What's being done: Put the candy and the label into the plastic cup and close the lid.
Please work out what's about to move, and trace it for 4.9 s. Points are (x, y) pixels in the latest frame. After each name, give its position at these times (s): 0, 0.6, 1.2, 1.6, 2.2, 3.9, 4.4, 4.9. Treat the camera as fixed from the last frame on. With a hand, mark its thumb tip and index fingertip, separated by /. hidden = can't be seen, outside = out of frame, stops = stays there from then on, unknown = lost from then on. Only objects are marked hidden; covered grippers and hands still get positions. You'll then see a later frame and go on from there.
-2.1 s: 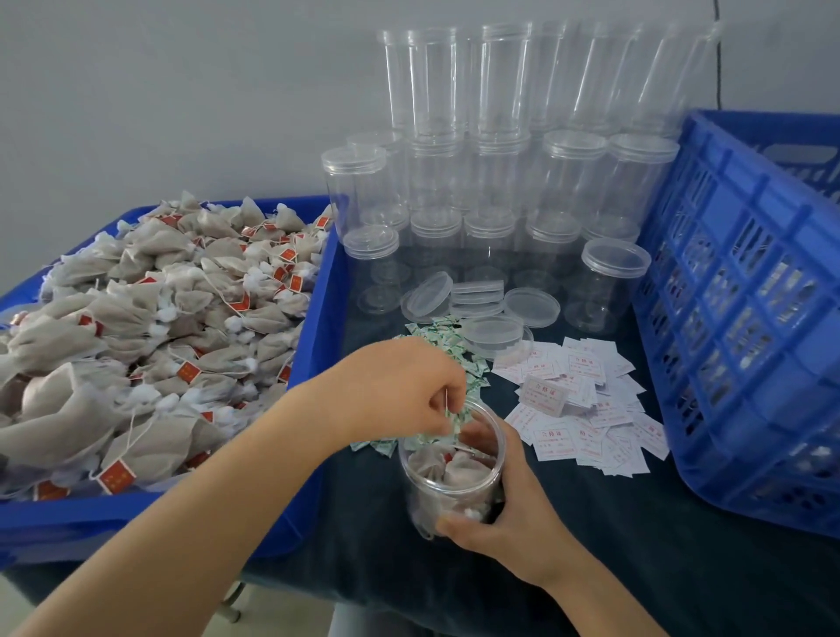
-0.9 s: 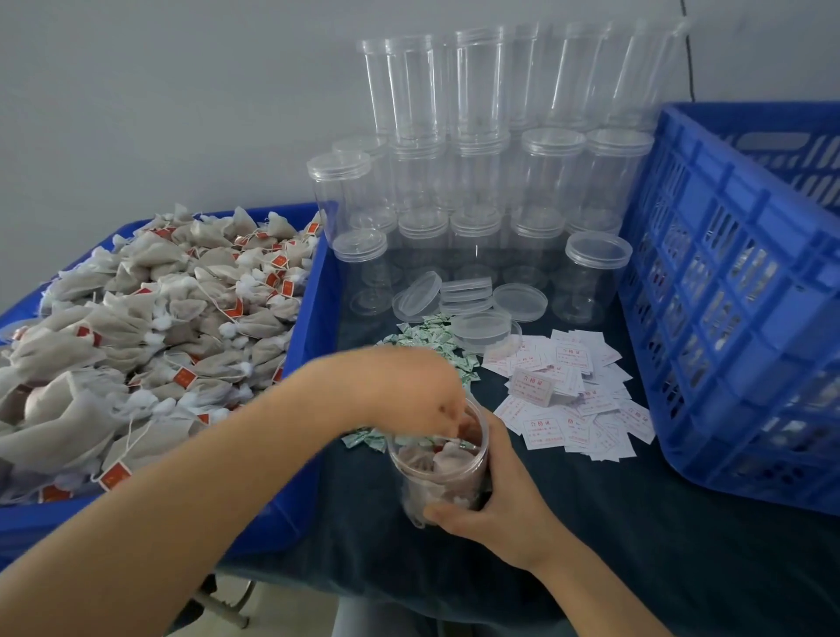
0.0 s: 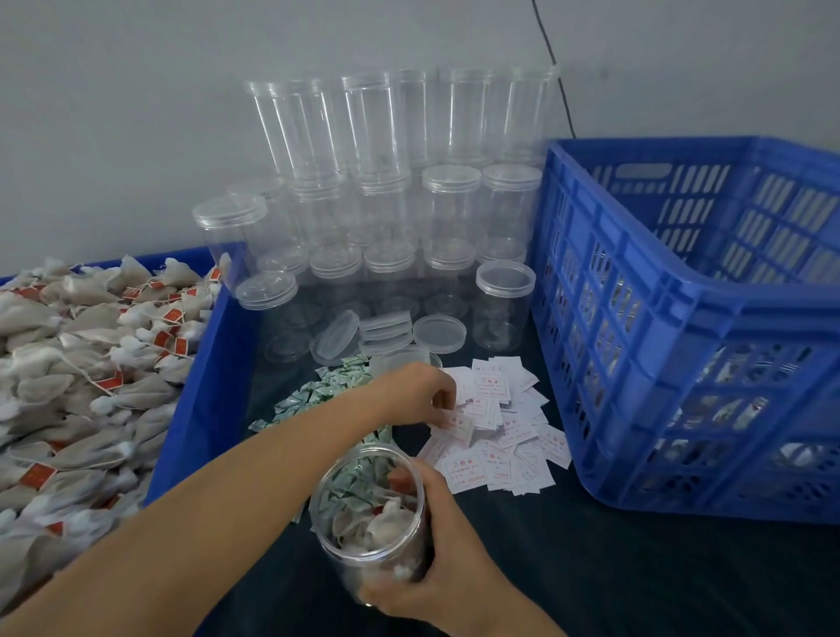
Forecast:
white label with red print: (453, 427) (388, 390) (371, 493) (382, 510) (380, 531) hidden hidden hidden
left hand: (446, 418)/(447, 408) (393, 372)/(389, 382) (369, 474)/(366, 474) (384, 491)/(374, 494) (391, 501)/(383, 494) (434, 526)/(351, 425) unknown
right hand: (356, 580)/(387, 449) (360, 589)/(387, 464) (365, 581)/(384, 463) (367, 584)/(386, 466) (373, 588)/(388, 473) unknown

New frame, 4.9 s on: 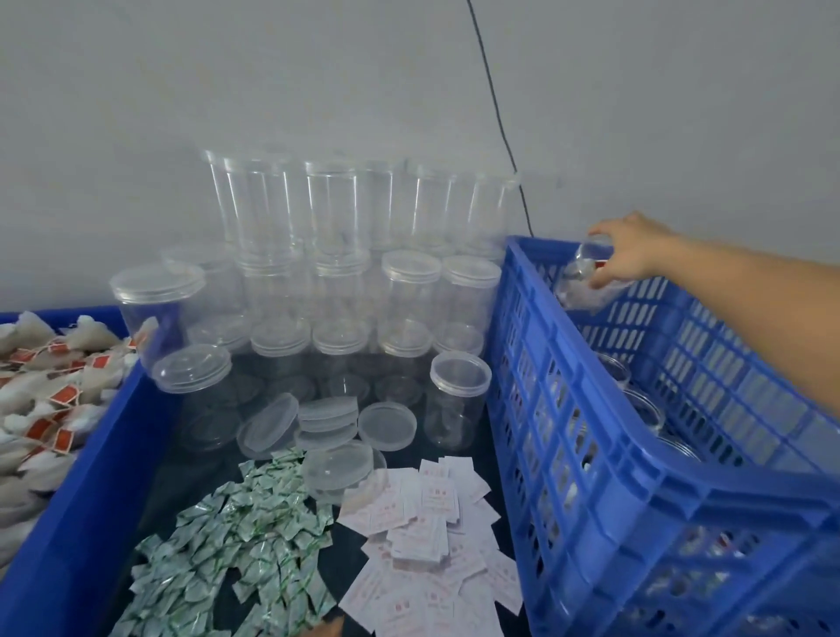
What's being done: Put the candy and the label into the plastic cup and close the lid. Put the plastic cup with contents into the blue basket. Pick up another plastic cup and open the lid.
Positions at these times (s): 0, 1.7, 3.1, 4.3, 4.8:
second clear plastic cup: (463, 313) (463, 313) (463, 309) (338, 547) (265, 604)
clear plastic lid: (471, 271) (471, 271) (464, 267) (327, 488) (256, 583)

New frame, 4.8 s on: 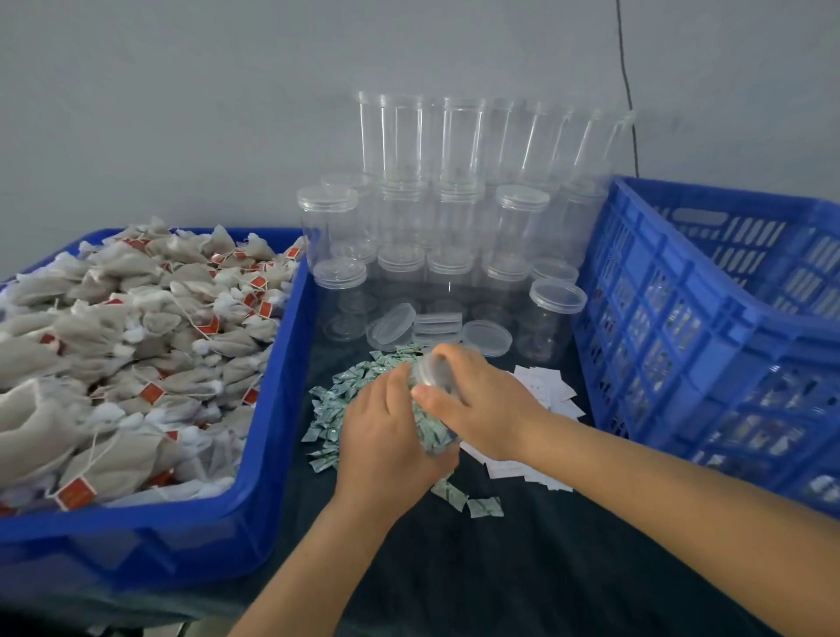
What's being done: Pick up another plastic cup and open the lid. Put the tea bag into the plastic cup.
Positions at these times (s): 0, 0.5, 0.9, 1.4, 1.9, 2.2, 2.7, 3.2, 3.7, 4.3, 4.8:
second clear plastic cup: (423, 414) (429, 479) (399, 425) (418, 446) (421, 440) (418, 445) (422, 440) (415, 422) (362, 467) (337, 478) (341, 480)
clear plastic lid: (437, 377) (480, 453) (466, 424) (475, 417) (492, 327) (483, 330) stops
left hand: (452, 443)/(412, 368) (484, 516)/(467, 413) (427, 454)/(438, 385) (460, 480)/(416, 383) (460, 477)/(402, 374) (454, 482)/(403, 383) (459, 478)/(393, 375) (455, 467)/(394, 367) (262, 387)/(298, 318) (148, 351)/(132, 317) (126, 336)/(123, 325)
right hand: (410, 387)/(428, 366) (480, 496)/(436, 407) (466, 381)/(451, 445) (496, 445)/(448, 397) (471, 336)/(509, 321) (458, 335)/(504, 326) (467, 329)/(500, 303) (395, 488)/(428, 360) (330, 515)/(355, 408) (296, 524)/(324, 413) (301, 527)/(331, 413)

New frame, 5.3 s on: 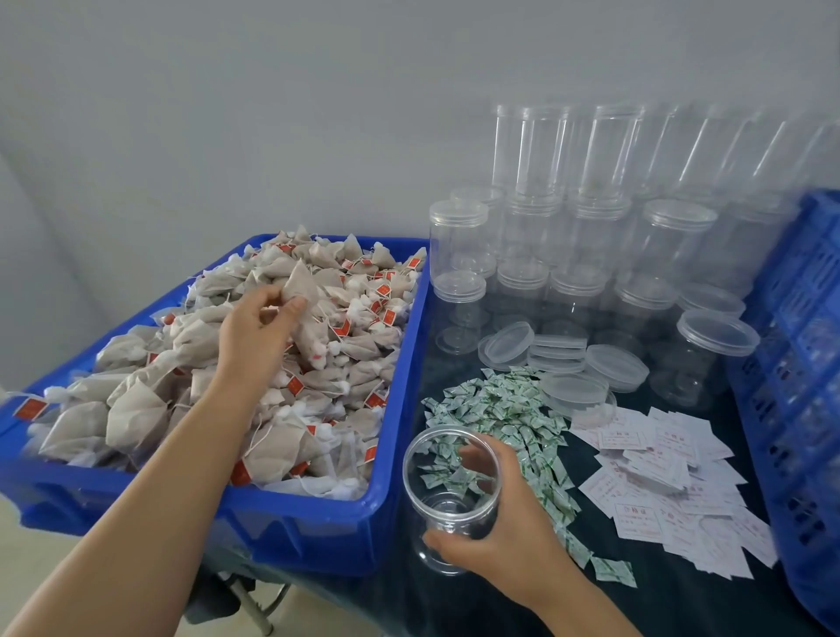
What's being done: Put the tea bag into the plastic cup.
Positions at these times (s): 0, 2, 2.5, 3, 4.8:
tea bag with red tag: (302, 292) hidden (448, 524) stops
tea bag with red tag: (366, 376) (366, 376) (366, 376) (369, 385) (462, 456)

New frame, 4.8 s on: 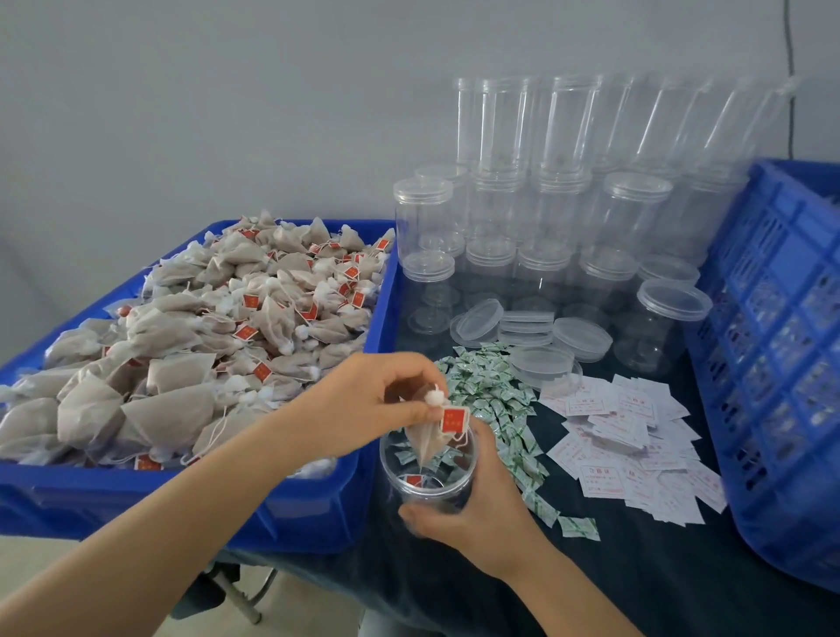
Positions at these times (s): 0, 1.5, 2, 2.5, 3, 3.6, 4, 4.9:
tea bag with red tag: (428, 427) hidden hidden (441, 493) stops
tea bag with red tag: (277, 323) (277, 323) (277, 323) hidden hidden hidden (292, 300) (341, 283)

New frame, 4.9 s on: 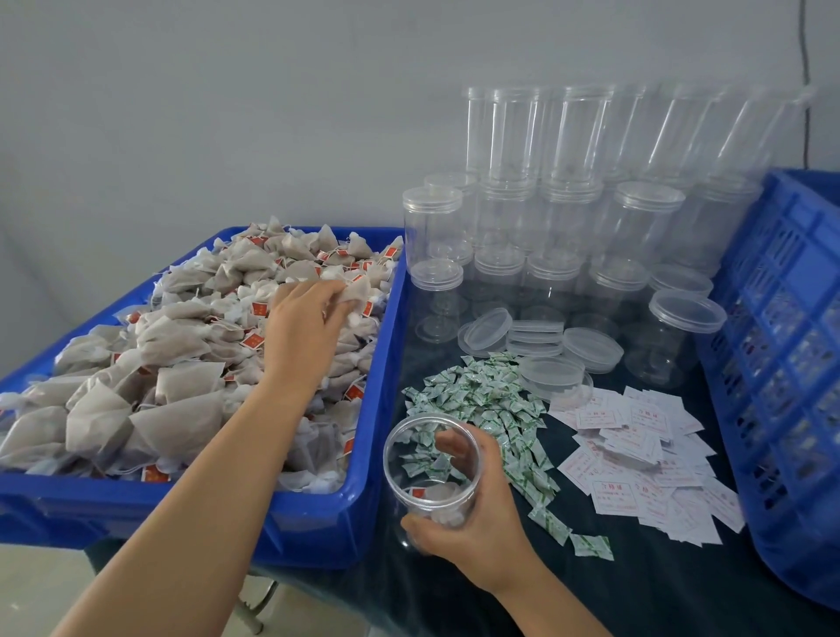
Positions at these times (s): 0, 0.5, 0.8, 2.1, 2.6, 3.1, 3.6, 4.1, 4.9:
tea bag with red tag: (350, 293) (421, 347) (446, 432) hidden hidden (426, 481) stops
left hand: (348, 298)/(340, 287) (415, 343)/(430, 339) (448, 425)/(453, 417) unknown

